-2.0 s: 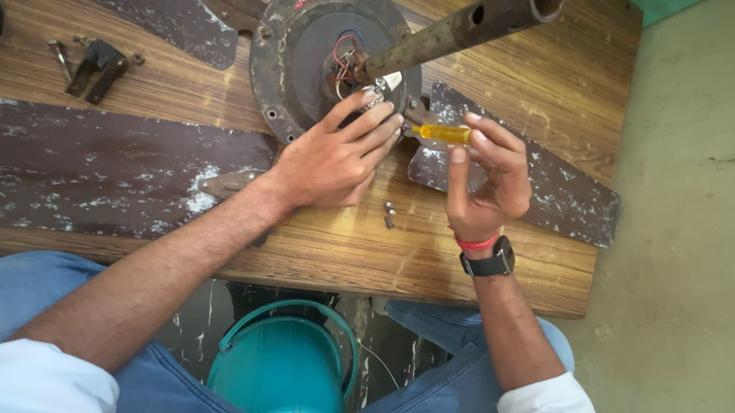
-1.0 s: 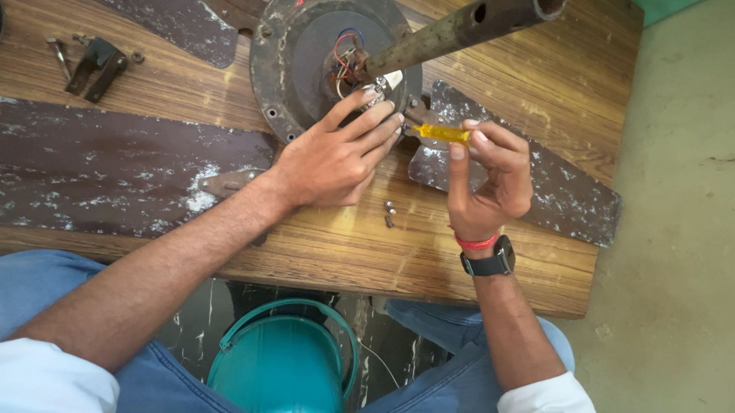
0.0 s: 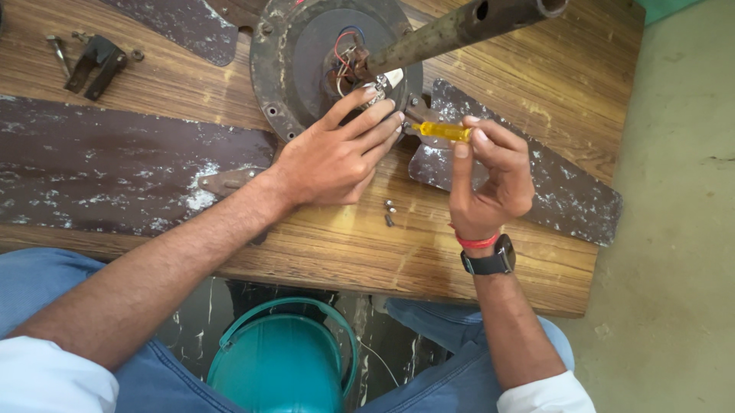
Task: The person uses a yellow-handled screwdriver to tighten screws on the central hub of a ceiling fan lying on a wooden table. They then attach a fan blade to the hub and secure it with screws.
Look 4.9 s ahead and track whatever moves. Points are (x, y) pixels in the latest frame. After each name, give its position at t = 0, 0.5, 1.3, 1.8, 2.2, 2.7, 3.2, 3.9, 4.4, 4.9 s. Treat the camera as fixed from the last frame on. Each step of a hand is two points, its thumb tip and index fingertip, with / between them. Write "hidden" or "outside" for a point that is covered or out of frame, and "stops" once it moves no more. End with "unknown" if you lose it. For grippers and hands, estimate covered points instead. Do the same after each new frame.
right hand: (462, 142)/(476, 137) (464, 142)/(475, 136) (462, 142)/(474, 141) (461, 141)/(475, 142) (462, 136)/(474, 133) (468, 126)/(479, 124) (463, 122)/(479, 111) stops

